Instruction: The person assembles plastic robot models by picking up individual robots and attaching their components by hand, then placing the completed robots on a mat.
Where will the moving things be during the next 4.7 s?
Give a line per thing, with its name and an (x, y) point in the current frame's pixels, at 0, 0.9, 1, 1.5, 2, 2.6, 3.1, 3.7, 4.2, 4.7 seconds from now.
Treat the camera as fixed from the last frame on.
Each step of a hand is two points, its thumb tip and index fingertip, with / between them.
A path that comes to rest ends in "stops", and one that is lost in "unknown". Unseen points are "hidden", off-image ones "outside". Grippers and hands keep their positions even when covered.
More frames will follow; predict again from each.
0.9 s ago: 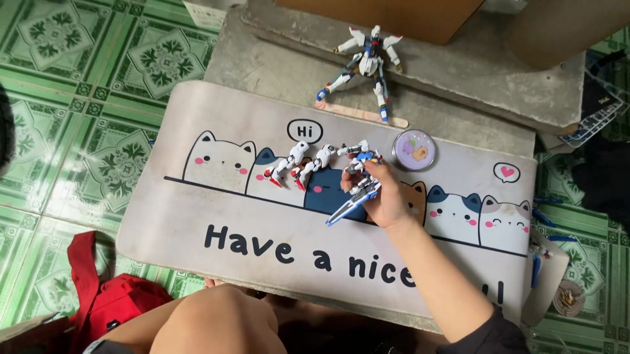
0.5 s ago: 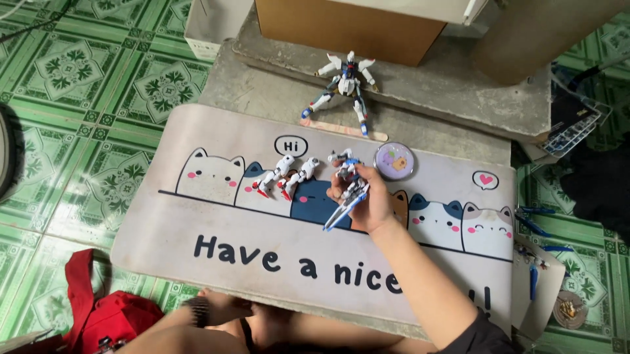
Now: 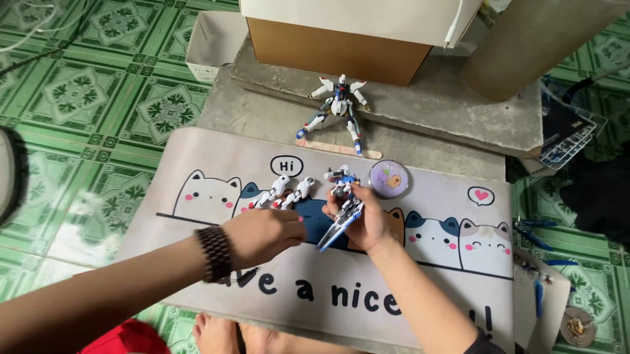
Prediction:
white and blue robot upper body with shield: (344, 201) (337, 204) (338, 200) (330, 209) (322, 210) (320, 207) (327, 197) (320, 197) stops
left hand: (302, 240)/(297, 240) (327, 208)/(312, 201) (332, 214)/(307, 201) (318, 222)/(310, 204) (308, 222)/(307, 200) (309, 204)/(310, 196) (308, 196)/(308, 194) (302, 195)/(304, 193) (306, 197)/(307, 190) (311, 194)/(306, 192)
right hand: (353, 183)/(330, 182) (339, 203)/(334, 191) (333, 205)/(335, 188) (328, 218)/(330, 195) (323, 221)/(319, 194) (318, 209)/(317, 204) (321, 197)/(320, 187) (320, 202)/(320, 190) (316, 217)/(322, 193) (318, 214)/(321, 192)

